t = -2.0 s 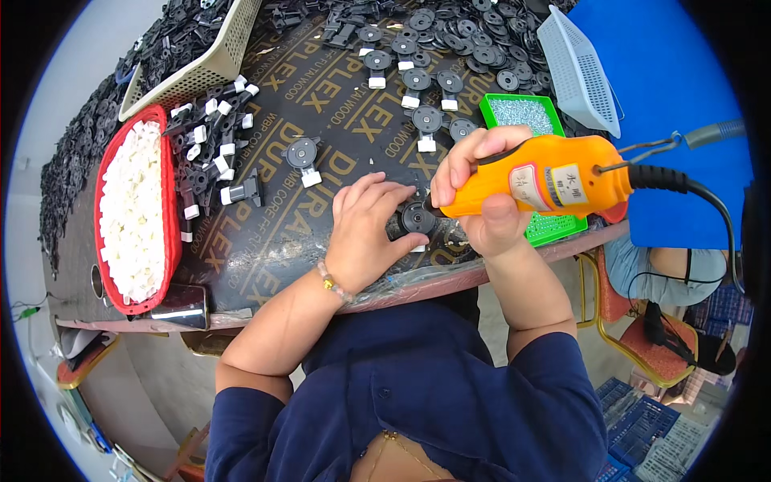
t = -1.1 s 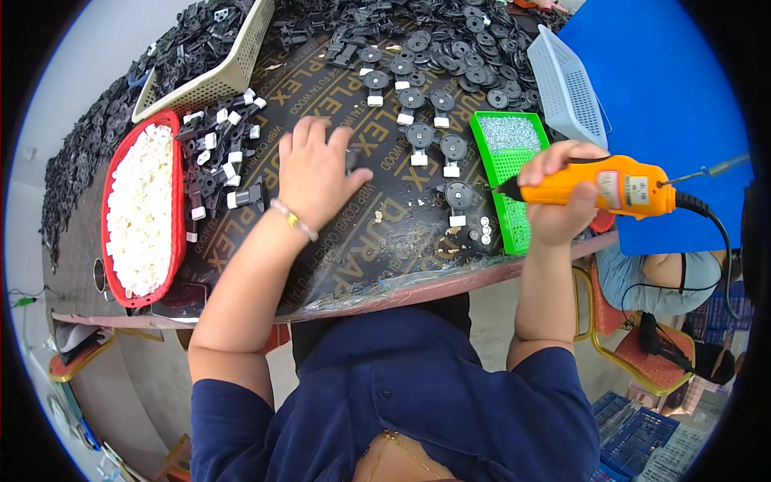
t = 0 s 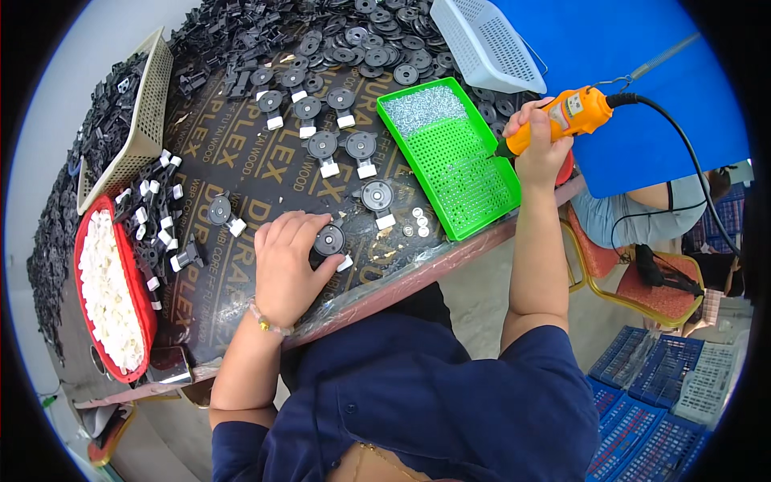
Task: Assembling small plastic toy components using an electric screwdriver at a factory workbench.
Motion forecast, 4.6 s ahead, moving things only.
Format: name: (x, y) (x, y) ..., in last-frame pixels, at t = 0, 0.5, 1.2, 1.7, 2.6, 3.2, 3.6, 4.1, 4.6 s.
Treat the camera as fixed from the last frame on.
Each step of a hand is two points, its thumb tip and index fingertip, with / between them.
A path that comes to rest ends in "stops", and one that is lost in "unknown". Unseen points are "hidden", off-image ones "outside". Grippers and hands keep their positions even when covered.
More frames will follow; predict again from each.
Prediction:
orange electric screwdriver: (557, 122) (559, 167) (400, 209) (381, 211) (546, 106) (533, 84) (559, 108) (373, 187) (367, 183)
black round toy part with white tab: (329, 241) (331, 238) (333, 237) (334, 237) (235, 215) stops
black round toy part with white tab: (270, 102) (270, 102) (270, 102) (270, 102) (271, 122) (323, 243) (325, 243) (330, 242) (331, 241)
left hand: (334, 260)/(325, 219) (338, 256)/(324, 219) (344, 255)/(331, 220) (344, 251)/(329, 221) (275, 131)/(268, 118) (328, 262)/(323, 227) (333, 263)/(319, 226) (338, 259)/(323, 225) (340, 257)/(324, 225)
right hand: (531, 109)/(536, 100) (556, 170)/(539, 120) (352, 257)/(348, 188) (321, 261)/(331, 198) (529, 100)/(528, 85) (506, 73)/(511, 74) (547, 94)/(536, 77) (328, 239)/(325, 172) (303, 238)/(318, 183)

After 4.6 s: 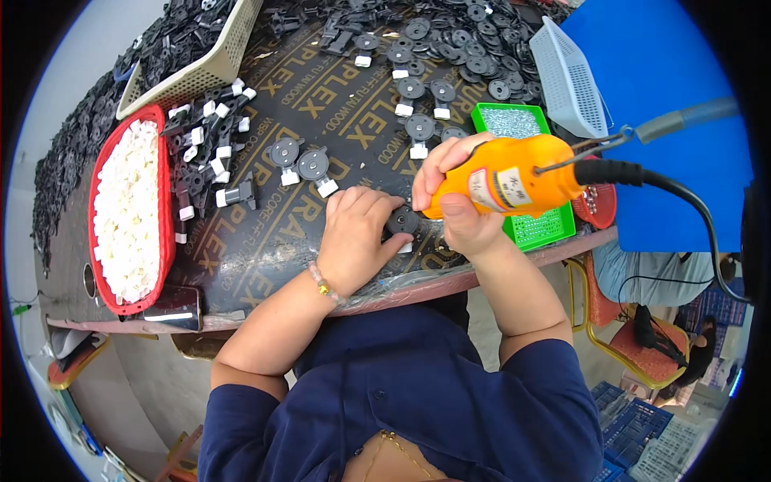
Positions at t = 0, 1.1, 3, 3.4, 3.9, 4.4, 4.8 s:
orange electric screwdriver: (506, 178) (608, 137) (532, 213) (521, 186) (501, 185) (622, 161) (602, 131)
black round toy part with white tab: (402, 222) (415, 219) (404, 227) (403, 220) (407, 223) (379, 196) (403, 208)
left hand: (404, 240)/(400, 204) (399, 241)/(399, 201) (399, 224)/(399, 212) (410, 233)/(400, 202) (411, 240)/(404, 205) (373, 214)/(367, 179) (396, 226)/(392, 190)
right hand: (438, 207)/(447, 162) (594, 120)/(594, 120) (524, 250)/(490, 167) (499, 212)/(474, 151) (430, 212)/(442, 161) (607, 143)/(605, 132) (588, 113)/(589, 116)

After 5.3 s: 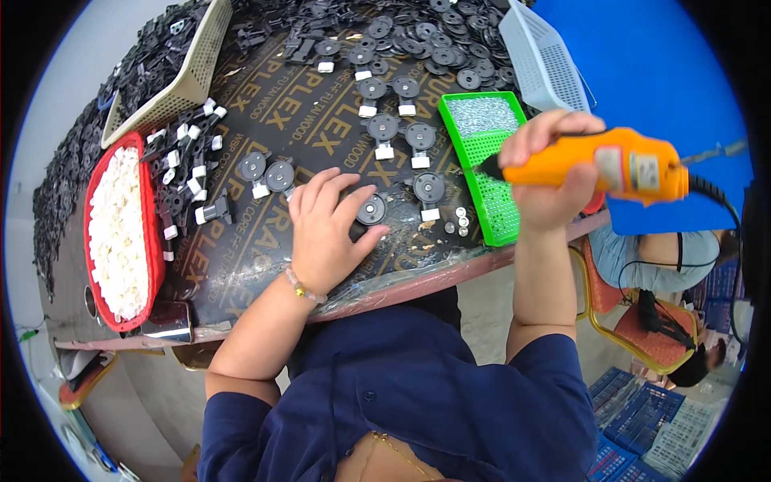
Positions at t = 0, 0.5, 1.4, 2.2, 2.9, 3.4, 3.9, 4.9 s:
orange electric screwdriver: (593, 165) (491, 190) (453, 179) (589, 147) (582, 201) (502, 186) (497, 184) (591, 152)
black round toy part with white tab: (370, 211) (374, 209) (374, 210) (311, 183) stops
black round toy part with white tab: (429, 188) hidden hidden (428, 196) (394, 223) stops
left hand: (376, 228)/(366, 189) (373, 228)/(370, 218) (378, 229)/(373, 191) (425, 213)/(430, 191) (391, 244)/(385, 205) stops
right hand: (590, 169)/(566, 125) (482, 223)/(440, 154) (390, 215)/(398, 164) (571, 130)/(571, 124) (584, 220)/(562, 155) (476, 210)/(460, 154) (446, 212)/(448, 162) (573, 136)/(574, 130)

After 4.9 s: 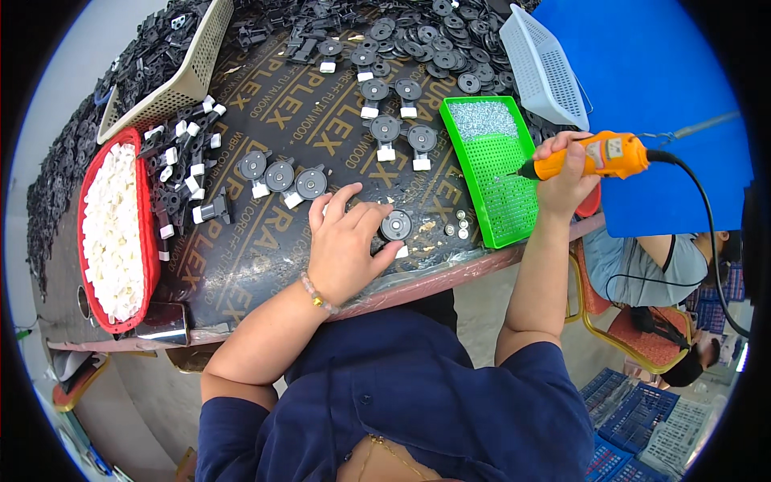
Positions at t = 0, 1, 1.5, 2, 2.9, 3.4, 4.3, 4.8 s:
orange electric screwdriver: (588, 157) (482, 189) (586, 160) (582, 162) (505, 218) (511, 225) (523, 237) (506, 213)
right hand: (571, 141)/(572, 134) (416, 217)/(425, 168) (567, 147)/(567, 135) (562, 146)/(564, 137) (470, 247)/(458, 184) (488, 254)/(467, 187) (525, 269)/(483, 195) (485, 240)/(465, 178)

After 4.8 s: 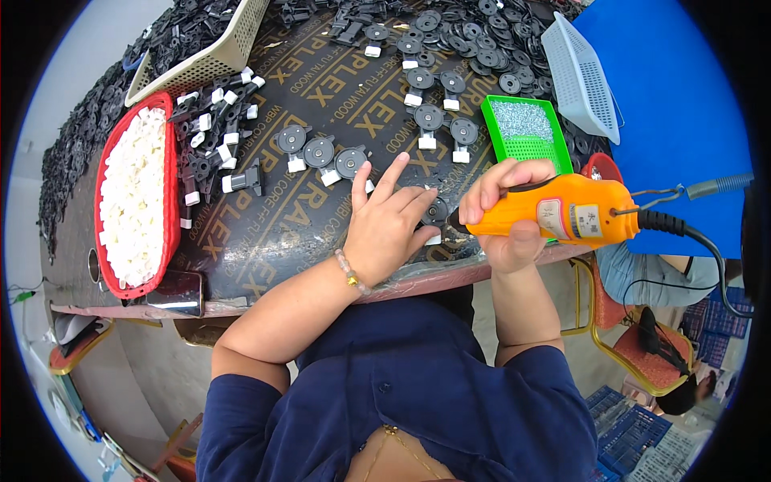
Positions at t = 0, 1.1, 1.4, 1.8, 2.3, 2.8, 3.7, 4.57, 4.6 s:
orange electric screwdriver: (551, 211) (631, 203) (625, 161) (616, 159) (644, 190) (622, 159) (642, 200) (526, 174) (525, 175)
black round toy part with white tab: (434, 213) (362, 171) (341, 160) stops
black round toy part with white tab: (429, 118) (432, 123) (410, 200) (405, 208) stops
left hand: (431, 234)/(435, 195) (431, 136)/(430, 120) (406, 218)/(412, 197) (408, 233)/(406, 194) (410, 230)/(408, 189) (407, 231)/(405, 191) (409, 229)/(408, 184) (411, 229)/(405, 193) (411, 229)/(405, 193)
right hand: (532, 233)/(512, 173) (626, 207)/(617, 164) (611, 146)/(613, 138) (601, 144)/(600, 138) (639, 182)/(629, 152) (606, 141)/(610, 136) (632, 186)/(628, 159) (489, 197)/(475, 144) (483, 198)/(473, 145)

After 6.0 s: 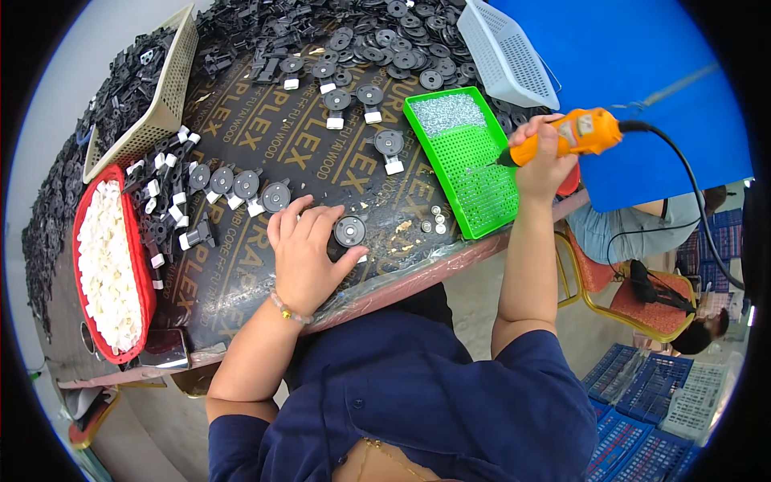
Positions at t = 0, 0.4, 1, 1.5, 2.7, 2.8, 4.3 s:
orange electric screwdriver: (564, 137) (493, 186) (408, 183) (540, 141) (450, 207) (447, 206) (571, 212)
black round toy part with white tab: (349, 231) (361, 229) (369, 228) (356, 229) (366, 230) (367, 230) (291, 197)
left hand: (358, 250)/(342, 214) (359, 249)/(345, 216) (363, 247)/(347, 215) (359, 249)/(344, 218) (362, 250)/(351, 215) (362, 251)/(352, 215) (302, 68)/(299, 54)
right hand: (544, 122)/(545, 118) (475, 215)/(442, 149) (353, 223)/(355, 167) (513, 140)/(507, 115) (414, 249)/(395, 182) (406, 249)/(390, 182) (577, 227)/(552, 170)

